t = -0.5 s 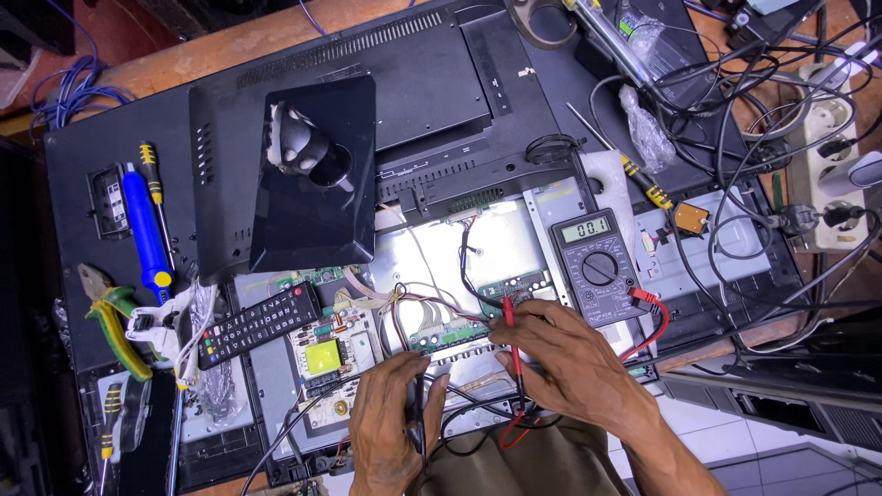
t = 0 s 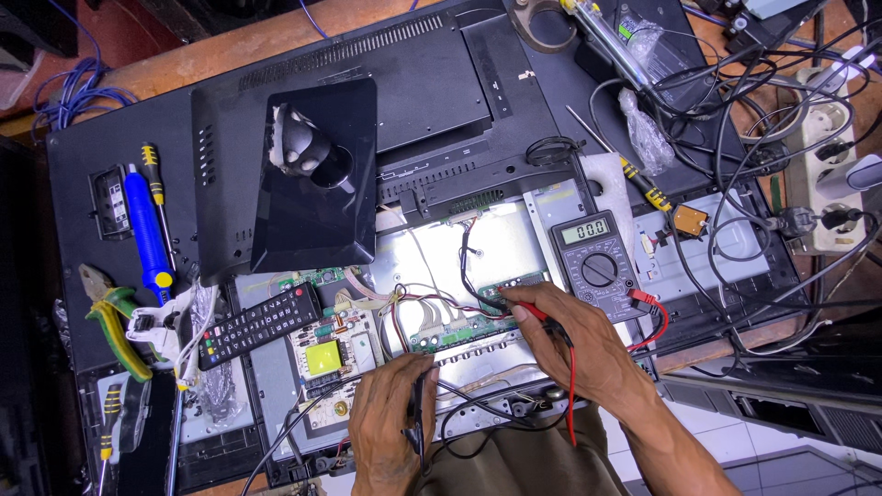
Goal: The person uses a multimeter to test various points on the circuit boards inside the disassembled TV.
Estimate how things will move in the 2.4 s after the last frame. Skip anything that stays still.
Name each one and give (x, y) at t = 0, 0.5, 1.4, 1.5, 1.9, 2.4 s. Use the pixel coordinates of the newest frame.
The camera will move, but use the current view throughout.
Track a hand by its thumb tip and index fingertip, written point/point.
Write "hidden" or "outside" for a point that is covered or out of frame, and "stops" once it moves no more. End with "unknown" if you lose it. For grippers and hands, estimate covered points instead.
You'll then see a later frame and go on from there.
left hand: (434, 382)/(430, 366) (432, 381)/(430, 366) (434, 377)/(430, 362) (433, 377)/(430, 361) (428, 379)/(432, 363) (414, 419)/(412, 407)

